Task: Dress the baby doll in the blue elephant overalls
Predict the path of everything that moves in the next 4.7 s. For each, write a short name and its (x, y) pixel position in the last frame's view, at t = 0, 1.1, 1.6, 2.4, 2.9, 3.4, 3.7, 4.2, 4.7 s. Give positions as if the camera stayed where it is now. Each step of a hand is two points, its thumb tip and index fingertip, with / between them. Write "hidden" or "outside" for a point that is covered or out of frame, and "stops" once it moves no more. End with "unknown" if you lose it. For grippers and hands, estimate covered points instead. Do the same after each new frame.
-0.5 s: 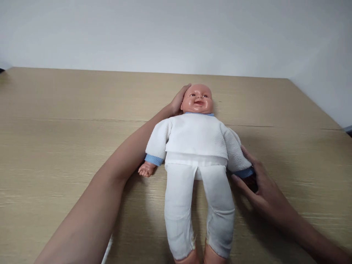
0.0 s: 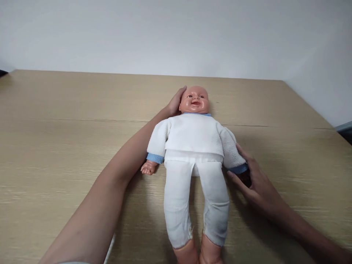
left hand: (188, 83)/(201, 96) (184, 88)/(192, 97) unknown
right hand: (228, 172)/(234, 146) (227, 171)/(233, 144) (227, 171)/(233, 144) (227, 170)/(233, 144) (226, 168)/(232, 142) (225, 167)/(231, 142) (247, 194)/(255, 166) outside (210, 234)/(204, 219)

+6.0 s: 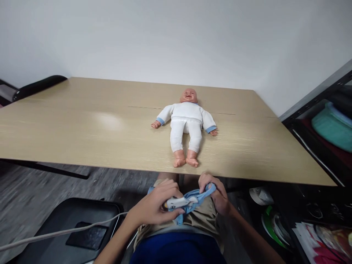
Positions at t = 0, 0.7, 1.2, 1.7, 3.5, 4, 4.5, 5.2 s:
blue elephant overalls: (187, 202) (193, 152) (196, 117) (185, 111) (181, 101) (184, 123) (188, 138) (188, 132)
left hand: (184, 211)/(182, 203) (201, 155)/(196, 149) (201, 106)/(191, 110) (195, 102)/(190, 103) (178, 120)/(178, 123) (190, 147)/(192, 137) (182, 147)/(180, 141) (181, 136)/(180, 133)
right hand: (208, 185)/(200, 195) (201, 179)/(203, 174) (200, 132)/(196, 124) (190, 125)/(185, 116) (198, 136)/(184, 129) unknown

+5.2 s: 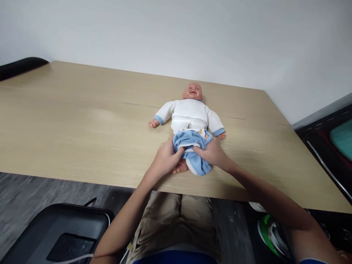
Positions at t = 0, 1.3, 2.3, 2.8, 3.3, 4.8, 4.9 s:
blue elephant overalls: (194, 149) (191, 161) (191, 168) (192, 165) (190, 161) (198, 155) (198, 155)
left hand: (182, 147)/(182, 142) (177, 157)/(179, 152) (178, 167)/(178, 162) (180, 169)/(178, 165) (177, 167)/(174, 156) (205, 143)/(193, 140) (203, 147)/(195, 137)
right hand: (192, 145)/(189, 137) (187, 159)/(182, 149) unknown

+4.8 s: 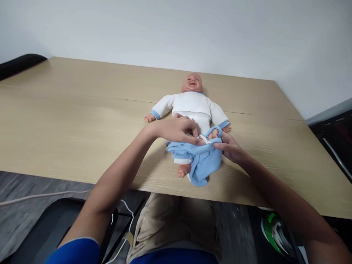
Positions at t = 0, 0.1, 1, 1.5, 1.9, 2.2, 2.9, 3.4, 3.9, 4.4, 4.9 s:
blue elephant overalls: (197, 155) (196, 155) (194, 151) (194, 150) (194, 149) (197, 150) (197, 148) (198, 149) (199, 148) (199, 146) (199, 162)
left hand: (204, 143)/(192, 139) (202, 148)/(193, 136) (197, 147)/(202, 143) (195, 157)/(198, 154) (198, 152)/(201, 150) (195, 159)/(194, 157) (189, 160)/(194, 164) (195, 162)/(194, 157) (200, 161)/(196, 160) (203, 161)/(202, 154) (199, 164)/(201, 145)
right hand: (211, 146)/(215, 141) (210, 148)/(214, 142) (207, 156)/(207, 155) (211, 144)/(205, 142) (207, 155)/(212, 157) (212, 146)/(209, 148) (216, 154)/(214, 154) (215, 166)/(212, 162) (215, 172)/(206, 158) (206, 147)/(205, 142) (201, 174)/(204, 170)

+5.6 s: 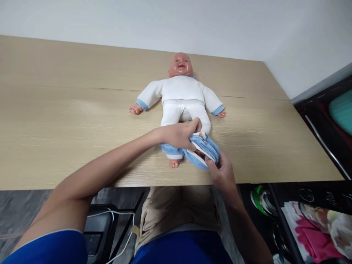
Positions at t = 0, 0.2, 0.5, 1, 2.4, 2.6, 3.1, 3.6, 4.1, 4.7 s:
blue elephant overalls: (197, 150) (197, 150) (198, 150) (198, 147) (196, 143) (192, 138) (181, 135) (181, 139) (179, 128) (182, 128)
left hand: (195, 150)/(197, 133) (197, 150)/(197, 132) (197, 151)/(198, 132) (199, 150)/(203, 130) (186, 157)/(188, 133) (178, 146)/(178, 134) (165, 121)/(161, 123) (161, 117)/(161, 123) (167, 96)/(160, 100) (173, 105)/(166, 107)

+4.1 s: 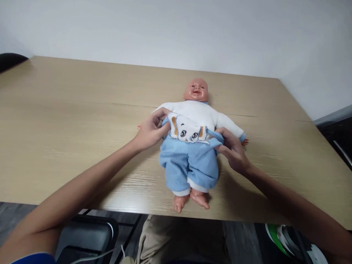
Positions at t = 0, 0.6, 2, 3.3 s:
blue elephant overalls: (190, 153) (192, 151) (194, 149) (192, 143)
left hand: (179, 121)/(172, 122) (185, 128)/(177, 128) (172, 122)/(168, 126) (176, 121)/(171, 122)
right hand: (211, 143)/(215, 142) (206, 131)/(209, 127) (216, 126)/(215, 127) (213, 122)/(210, 126)

